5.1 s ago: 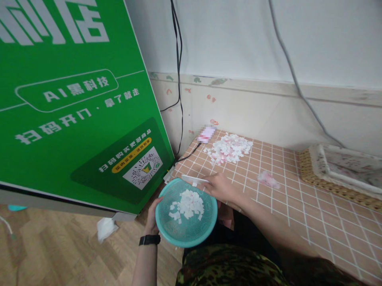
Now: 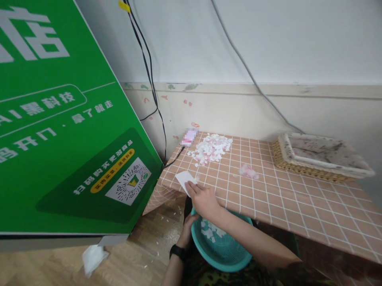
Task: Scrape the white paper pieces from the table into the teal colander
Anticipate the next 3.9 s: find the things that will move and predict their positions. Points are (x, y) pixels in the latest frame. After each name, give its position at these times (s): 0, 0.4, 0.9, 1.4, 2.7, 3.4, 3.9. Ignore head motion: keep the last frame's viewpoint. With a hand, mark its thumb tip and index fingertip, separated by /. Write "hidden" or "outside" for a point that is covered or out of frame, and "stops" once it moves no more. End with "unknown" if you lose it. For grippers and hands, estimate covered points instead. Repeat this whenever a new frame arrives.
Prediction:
teal colander: hidden (225, 240) (224, 238) (223, 238) (220, 224) (221, 227) (218, 233)
white scraper card: (186, 181) (221, 175) (253, 170) (247, 170) (185, 122) (186, 131) (196, 146)
right hand: (194, 195)/(186, 183) (230, 190)/(222, 176) (256, 180)/(254, 171) (249, 174)/(248, 174) (189, 124)/(188, 123) (193, 130)/(193, 130) (202, 147)/(205, 151)

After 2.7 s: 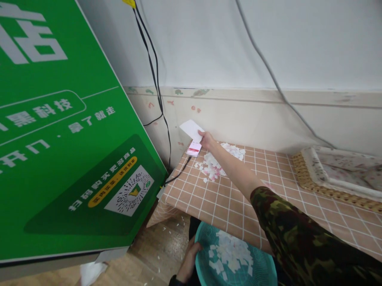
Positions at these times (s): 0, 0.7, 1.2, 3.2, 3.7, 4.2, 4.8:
teal colander: (235, 259) (237, 265) (234, 273) (232, 273) stops
white scraper card: (193, 130) (195, 142) (206, 161) (205, 170) (202, 169) (207, 191) (208, 185)
left hand: (201, 246)/(208, 234) (203, 248)/(210, 239) (203, 250)/(208, 241) (201, 248)/(205, 242) (201, 248)/(205, 244) unknown
right hand: (197, 132)/(196, 131) (202, 142)/(202, 141) (213, 162)/(216, 166) (213, 169)/(218, 174) (209, 171)/(213, 177) (218, 196)/(211, 193) (217, 192)/(213, 192)

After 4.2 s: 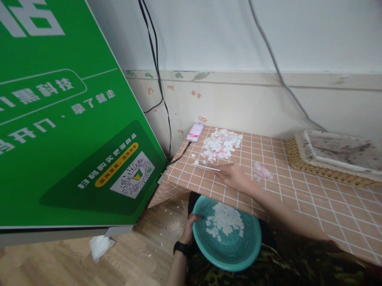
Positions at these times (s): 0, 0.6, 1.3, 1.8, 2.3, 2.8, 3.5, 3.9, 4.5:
teal colander: (226, 233) (227, 233) (226, 232) (220, 231) (214, 230) (208, 229) (187, 225) (187, 223) (190, 225)
white scraper card: (207, 168) (207, 163) (197, 165) (214, 166) (211, 167) (203, 171) (194, 162) (192, 170) (198, 176)
small clump of white paper scraps: (196, 163) (192, 168) (192, 168) (192, 168) (192, 168) (192, 168) (192, 168) (189, 173) (190, 179)
right hand: (216, 172)/(210, 170) (215, 169)/(212, 169) (204, 168)/(201, 169) (223, 170)/(222, 174) (220, 172)/(221, 178) (213, 178)/(209, 179) (200, 164)/(203, 171) (201, 172)/(200, 175) (207, 177)/(212, 185)

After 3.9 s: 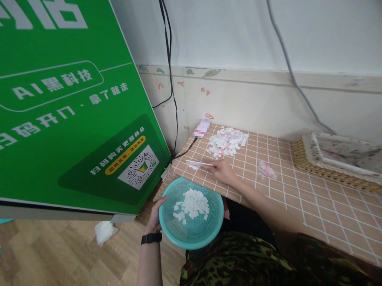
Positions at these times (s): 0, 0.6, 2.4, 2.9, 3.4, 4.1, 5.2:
teal colander: (191, 213) (193, 215) hidden hidden (205, 218) (227, 226) (225, 224)
white scraper card: (199, 164) (204, 169) (205, 171) (222, 158) (234, 154) (239, 150) (222, 163)
small clump of white paper scraps: (195, 167) (195, 173) (201, 173) hidden hidden hidden hidden
right hand: (207, 166)/(205, 169) (213, 171)/(217, 178) (216, 176)/(211, 175) (229, 164)/(228, 166) (243, 155)/(247, 161) (247, 151)/(246, 153) (234, 176)/(225, 166)

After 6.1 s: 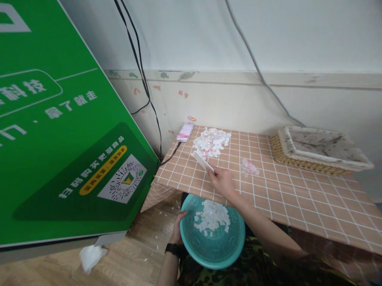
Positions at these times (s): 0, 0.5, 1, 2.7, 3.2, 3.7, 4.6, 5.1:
white scraper card: (203, 163) (199, 160) (189, 153) (187, 156) (177, 166) (174, 176) (247, 167) (270, 161)
right hand: (209, 169)/(205, 171) (206, 165)/(205, 171) (196, 154)/(199, 159) (194, 156)/(195, 158) (187, 171)/(182, 171) (179, 190)/(171, 181) (252, 178)/(250, 172) (274, 167)/(271, 165)

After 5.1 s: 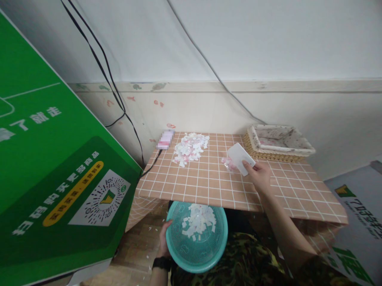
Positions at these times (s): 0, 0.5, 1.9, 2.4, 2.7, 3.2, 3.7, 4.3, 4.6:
white scraper card: (241, 158) (213, 158) (205, 152) (212, 149) (212, 153) stops
right hand: (243, 163)/(243, 161) (221, 161)/(221, 165) (211, 151)/(213, 153) (216, 148)/(218, 150) (216, 151)/(216, 153) stops

